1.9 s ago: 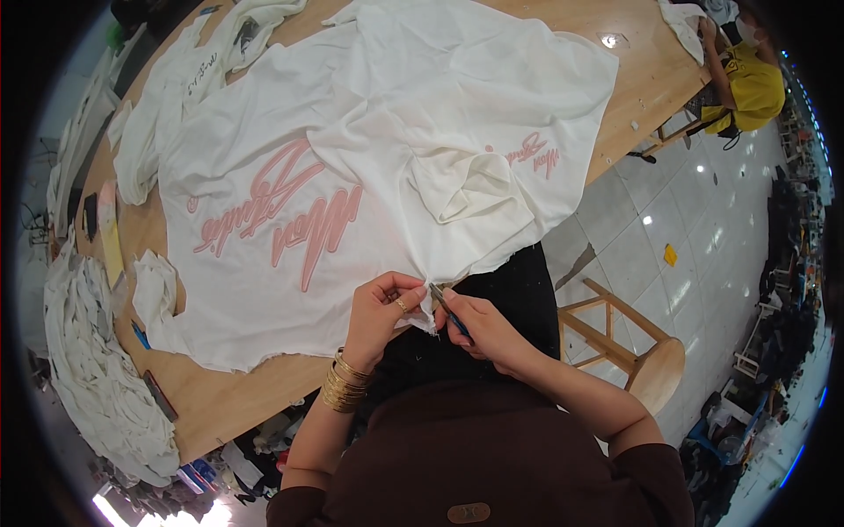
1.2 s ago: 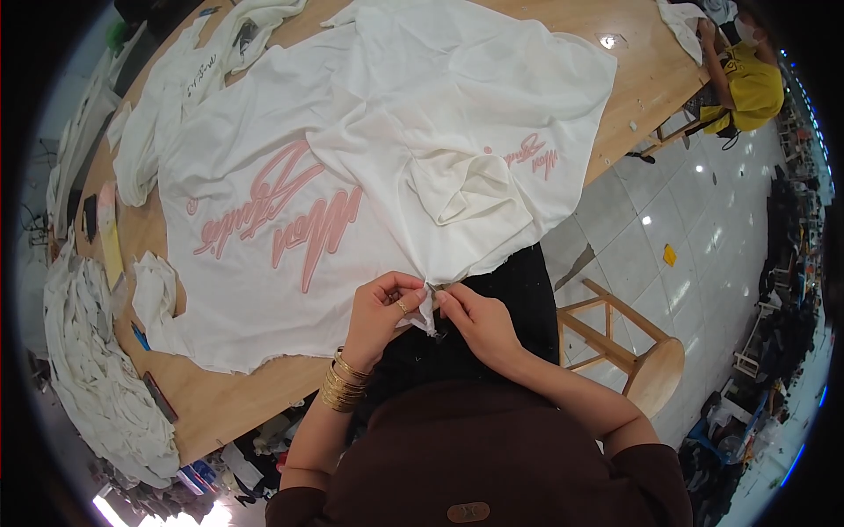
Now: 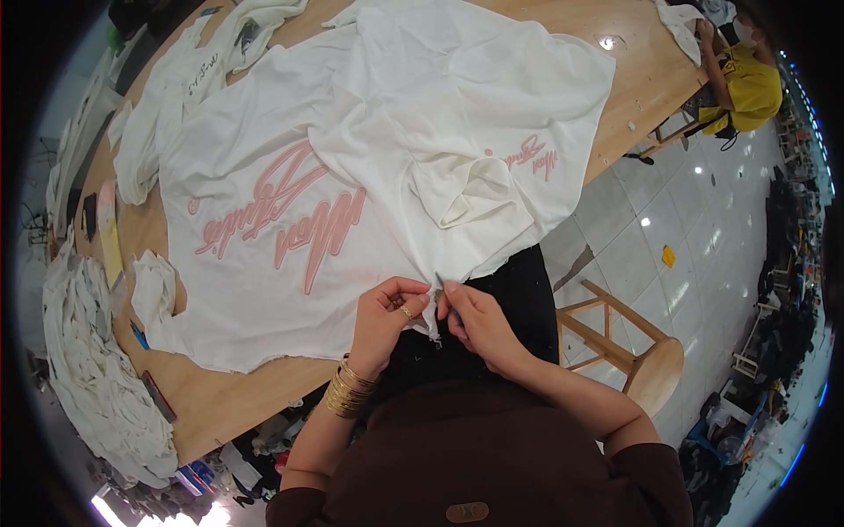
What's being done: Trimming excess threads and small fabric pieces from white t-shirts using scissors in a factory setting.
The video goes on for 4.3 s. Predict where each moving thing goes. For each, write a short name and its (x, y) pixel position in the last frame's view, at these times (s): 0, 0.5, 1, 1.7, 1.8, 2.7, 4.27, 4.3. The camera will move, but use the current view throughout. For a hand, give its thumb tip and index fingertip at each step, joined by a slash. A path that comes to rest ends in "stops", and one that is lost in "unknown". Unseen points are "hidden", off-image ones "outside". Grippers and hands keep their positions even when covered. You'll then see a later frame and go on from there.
blue-handled thread snips: (448, 302) (454, 312) (458, 310) (458, 317) (458, 318) (471, 280) (452, 321) (452, 321)

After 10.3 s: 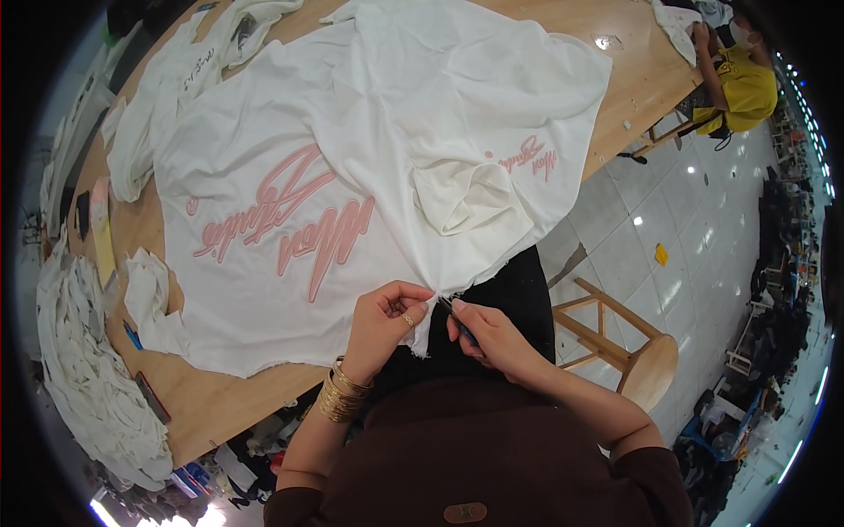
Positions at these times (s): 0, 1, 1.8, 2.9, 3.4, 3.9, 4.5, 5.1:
blue-handled thread snips: (458, 321) (461, 289) (461, 304) (471, 316) stops
right hand: (457, 301)/(457, 340) (446, 283)/(453, 274) (455, 314)/(450, 327) (479, 293)/(464, 331) unknown

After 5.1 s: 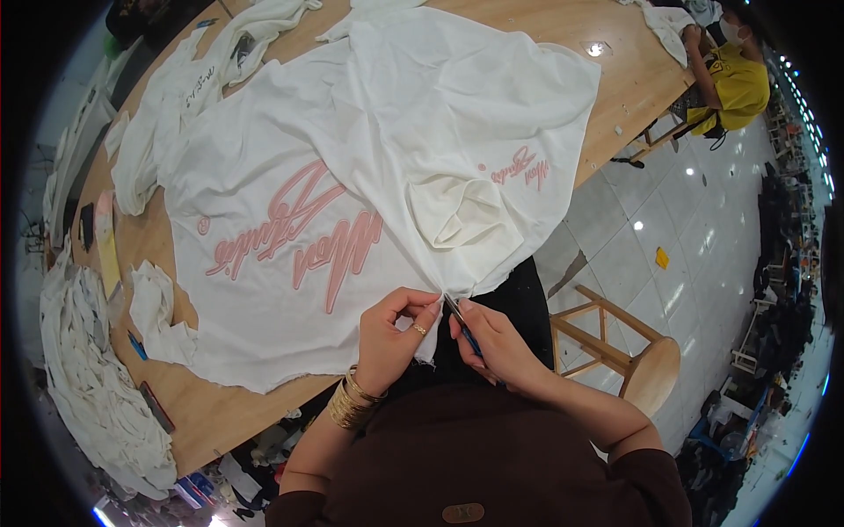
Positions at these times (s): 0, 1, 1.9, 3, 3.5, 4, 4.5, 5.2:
blue-handled thread snips: (463, 324) (462, 321) hidden (460, 309) (459, 307) (467, 291) (477, 281) (467, 304)

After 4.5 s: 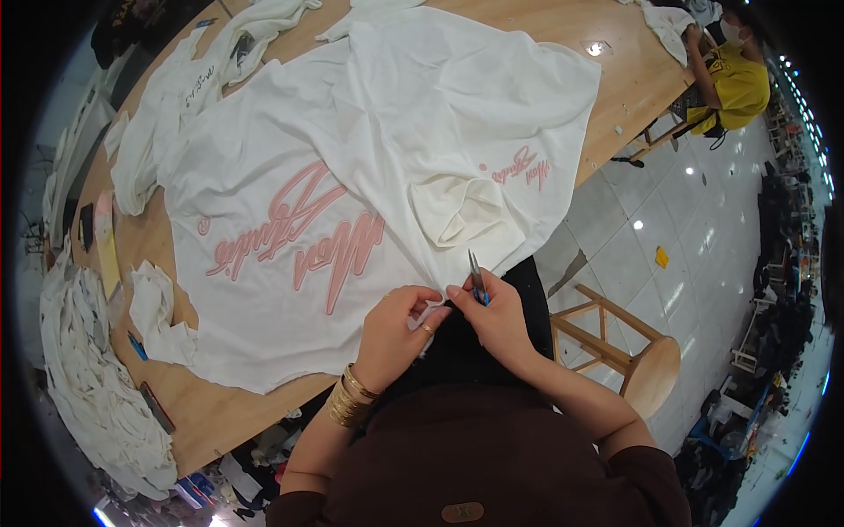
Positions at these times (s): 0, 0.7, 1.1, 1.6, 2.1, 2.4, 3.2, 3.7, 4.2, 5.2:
blue-handled thread snips: (477, 281) (467, 304) (462, 328) (459, 322) (466, 329) (466, 328) (466, 329) (474, 319) (470, 329) (467, 332)
right hand: (452, 287)/(465, 298) (477, 297)/(465, 320) (468, 305)/(456, 340) (462, 300)/(452, 331) (471, 304)/(463, 340) (468, 304)/(461, 341) (470, 306)/(463, 347) (477, 294)/(466, 331) (473, 305)/(462, 344) (470, 309)/(465, 349)

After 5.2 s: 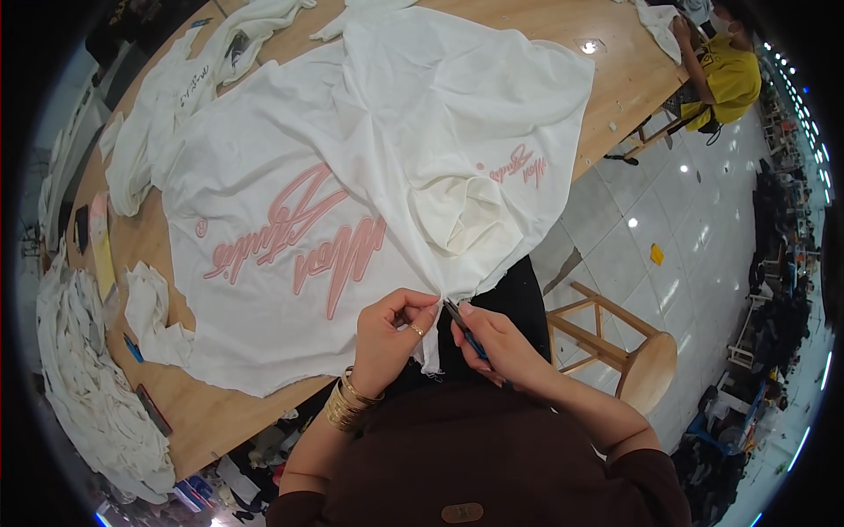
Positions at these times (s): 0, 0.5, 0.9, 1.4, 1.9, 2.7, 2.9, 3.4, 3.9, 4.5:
blue-handled thread snips: (463, 328) (458, 315) (457, 313) (451, 307) (451, 315) (462, 328) (462, 326) (461, 296) (460, 318) (455, 301)
right hand: (465, 305)/(461, 345) (464, 306)/(466, 342) (461, 308)/(465, 343) (453, 312)/(465, 323) (455, 315)/(465, 340) (458, 306)/(465, 343) (458, 305)/(465, 341) (464, 294)/(467, 328) (461, 306)/(467, 342) (463, 301)/(469, 331)

